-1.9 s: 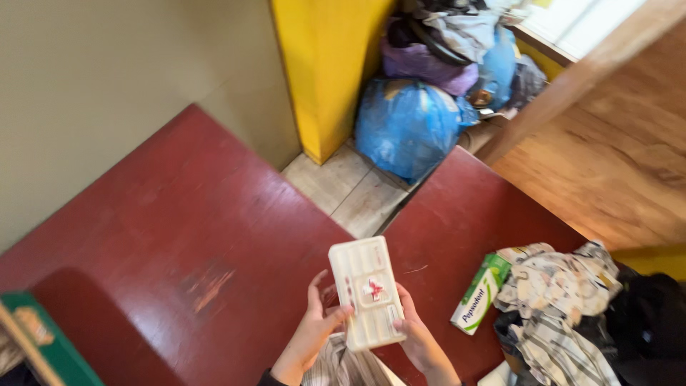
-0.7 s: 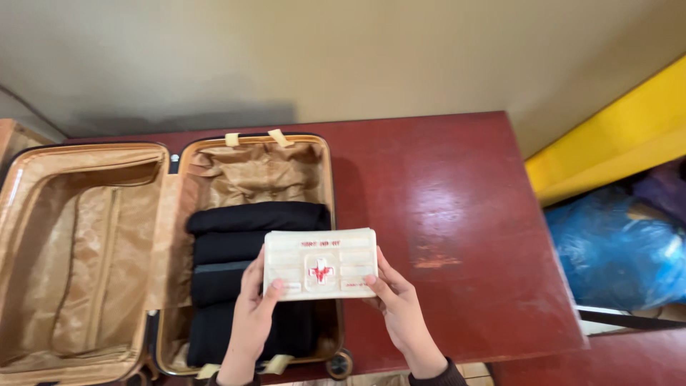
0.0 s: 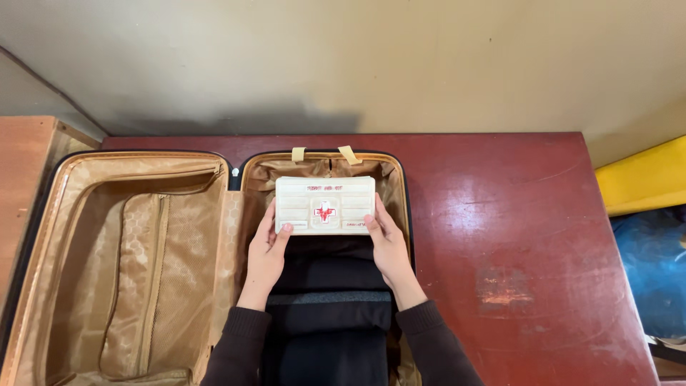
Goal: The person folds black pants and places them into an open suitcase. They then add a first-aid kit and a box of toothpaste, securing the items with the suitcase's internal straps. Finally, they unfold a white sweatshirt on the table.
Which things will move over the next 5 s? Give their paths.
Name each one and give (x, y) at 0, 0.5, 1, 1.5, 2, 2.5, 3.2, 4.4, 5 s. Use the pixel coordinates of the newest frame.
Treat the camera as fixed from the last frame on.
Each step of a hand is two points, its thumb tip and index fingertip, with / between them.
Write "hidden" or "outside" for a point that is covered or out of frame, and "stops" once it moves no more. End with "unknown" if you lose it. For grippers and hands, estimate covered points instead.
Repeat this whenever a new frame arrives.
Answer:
white first-aid kit box: (325, 206) (320, 203) (319, 206) (320, 221) (318, 217) (317, 208) (318, 218) stops
left hand: (288, 226)/(276, 200) (290, 217)/(267, 189) (290, 218)/(268, 188) (291, 232)/(270, 203) (292, 229)/(280, 199) (313, 242)/(309, 206) (310, 245)/(304, 209) (368, 269)/(354, 228) outside/(588, 339)
right hand: (367, 217)/(373, 196) (358, 210)/(365, 190) (356, 213)/(363, 192) (357, 231)/(367, 210) (352, 229)/(362, 202) (335, 241)/(348, 206) (343, 244)/(348, 214) (370, 273)/(364, 254) (568, 383)/(578, 360)

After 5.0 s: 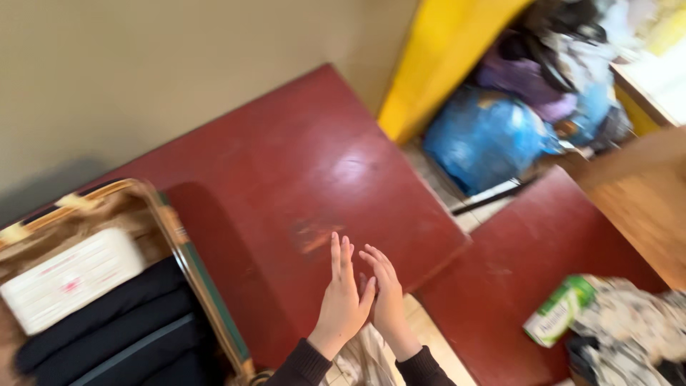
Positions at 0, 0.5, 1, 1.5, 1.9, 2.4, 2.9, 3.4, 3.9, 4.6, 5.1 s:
white first-aid kit box: (72, 281) (72, 281) (72, 281) (72, 281) (72, 281) (72, 281) (72, 281) (72, 281) (72, 281) (72, 281) (77, 266)
green and white Pepsodent toothpaste box: (558, 310) (558, 310) (548, 319) (522, 312) (507, 304) (405, 240) (123, 265) (26, 239) (38, 221) (53, 226) (28, 225)
left hand: (373, 279)/(343, 235) (502, 335)/(502, 294) (493, 338)/(512, 314) (475, 332)/(482, 308) (473, 315)/(476, 293) (364, 268)/(362, 238) (89, 313)/(52, 277) (4, 278)/outside (28, 247)/outside (43, 250)/outside (36, 263)/outside
right hand: (366, 276)/(362, 254) (496, 327)/(511, 313) (495, 339)/(496, 330) (492, 336)/(485, 329) (532, 312)/(547, 308) (450, 218)/(448, 221) (208, 222)/(213, 219) (122, 209)/(125, 199) (110, 206)/(137, 190) (132, 210)/(152, 201) (102, 240)/(142, 207)

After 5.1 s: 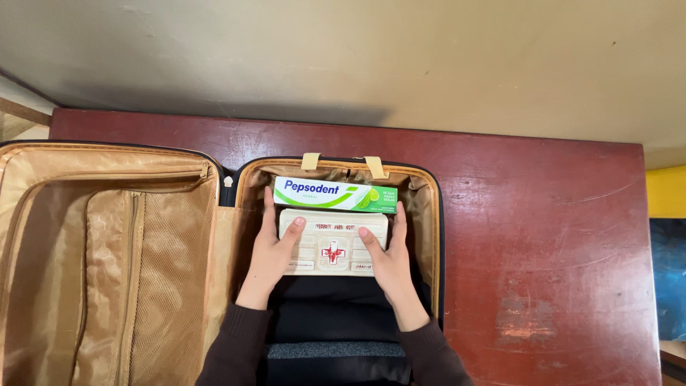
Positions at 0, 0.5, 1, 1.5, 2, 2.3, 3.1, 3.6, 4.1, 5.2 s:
white first-aid kit box: (332, 243) (330, 247) (331, 246) (333, 257) (334, 260) (331, 248) (336, 251) (340, 244) stops
left hand: (301, 219)/(266, 188) (301, 222)/(262, 194) (294, 240)/(258, 204) (295, 247)/(280, 221) (296, 252)/(282, 229) (295, 239)/(282, 215) (293, 225)/(257, 200) (297, 232)/(262, 202) (319, 320)/(308, 288) outside
right hand: (364, 230)/(397, 206) (360, 232)/(400, 205) (363, 248)/(394, 214) (363, 259)/(388, 226) (364, 262)/(389, 228) (363, 248)/(386, 212) (359, 238)/(408, 209) (362, 246)/(405, 208) (345, 347)/(352, 305) outside

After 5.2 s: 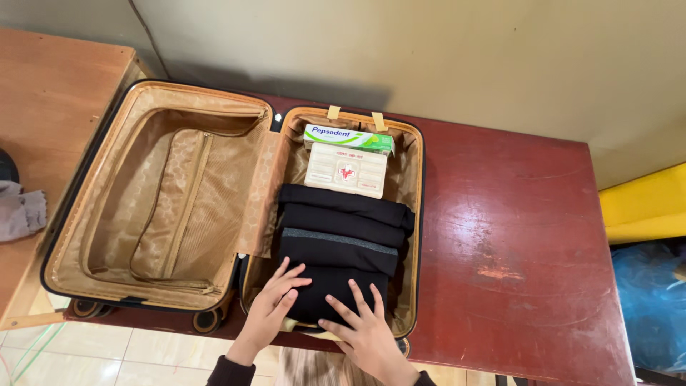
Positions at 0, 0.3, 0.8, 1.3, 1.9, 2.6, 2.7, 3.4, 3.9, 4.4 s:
beige suitcase strap with ring buckle: (322, 333) (307, 322) (284, 311) (264, 323) (269, 317) (322, 212) (324, 203) (342, 193) (352, 182) (355, 155)
left hand: (296, 292)/(308, 282) (297, 342)/(297, 314) (258, 318)/(257, 316) (245, 316)/(246, 311) (250, 315)/(246, 309) (298, 217)/(313, 183) (306, 211)/(319, 176) (332, 197)/(336, 181) (339, 175)/(342, 163) (351, 153)/(354, 159)
right hand: (337, 340)/(322, 322) (324, 314)/(320, 314) (304, 310)/(300, 302) (284, 330)/(281, 311) (290, 333)/(287, 319) (334, 251)/(329, 253) (347, 239)/(341, 244) (358, 207)/(364, 184) (377, 173)/(374, 170) (373, 135)/(375, 122)

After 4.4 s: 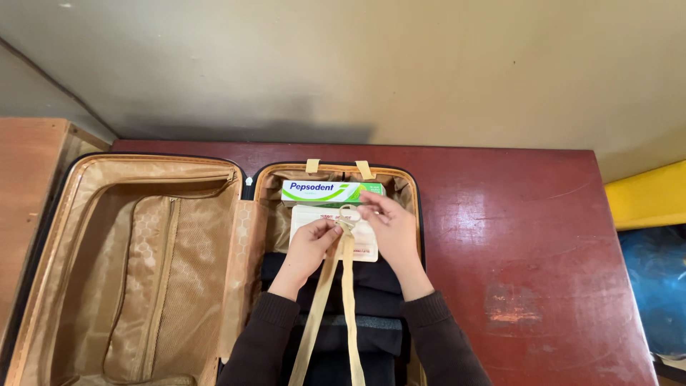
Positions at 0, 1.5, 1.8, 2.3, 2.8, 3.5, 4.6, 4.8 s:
beige suitcase strap with ring buckle: (345, 226) (336, 257) (335, 268) (342, 272) (347, 274) (344, 261) (344, 271) (343, 271)
beige suitcase strap with round clasp: (364, 169) (340, 242) (336, 250) (345, 251) (349, 256) (360, 246) (342, 239) (341, 241)
left hand: (341, 229)/(344, 232) (329, 254)/(335, 237) (327, 267)/(328, 254) (336, 266)/(340, 253) (344, 280)/(341, 271) (339, 253)/(325, 236) (336, 263)/(339, 249) (336, 264)/(338, 249)
right hand: (362, 210)/(363, 193) (348, 244)/(340, 222) (347, 261)/(346, 236) (343, 282)/(345, 267) (357, 265)/(362, 246) (363, 257)/(369, 233) (351, 255)/(340, 245) (351, 251)/(341, 240)

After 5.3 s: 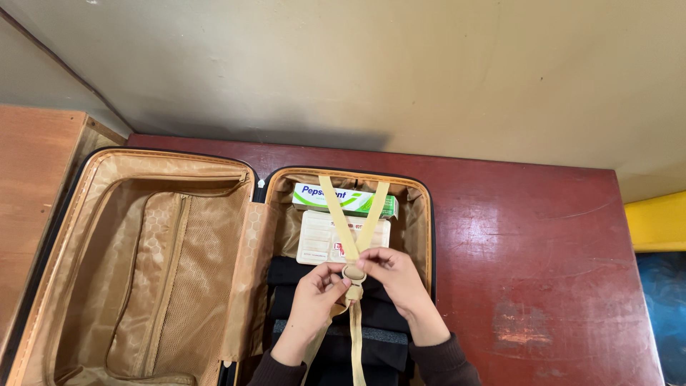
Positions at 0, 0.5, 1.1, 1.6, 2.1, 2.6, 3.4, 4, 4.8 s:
beige suitcase strap with ring buckle: (353, 284) (347, 275) (328, 221) (321, 213) (291, 210) (278, 251) (318, 308) (343, 288) (367, 284)
beige suitcase strap with round clasp: (355, 252) (372, 239) stops
left hand: (347, 282)/(348, 272) (342, 274)/(341, 273) (322, 209)/(333, 203) (321, 218)/(324, 192) (297, 229)/(289, 188) (279, 252)/(288, 236) (312, 317)/(303, 347) (326, 278)/(310, 319) (362, 305)/(380, 266)
right hand: (361, 261)/(358, 257) (380, 244)/(380, 233) (346, 278)/(350, 267) (341, 319)/(354, 311) outside outside (382, 301)/(394, 287) (352, 307)/(350, 290) (379, 251)/(374, 248)

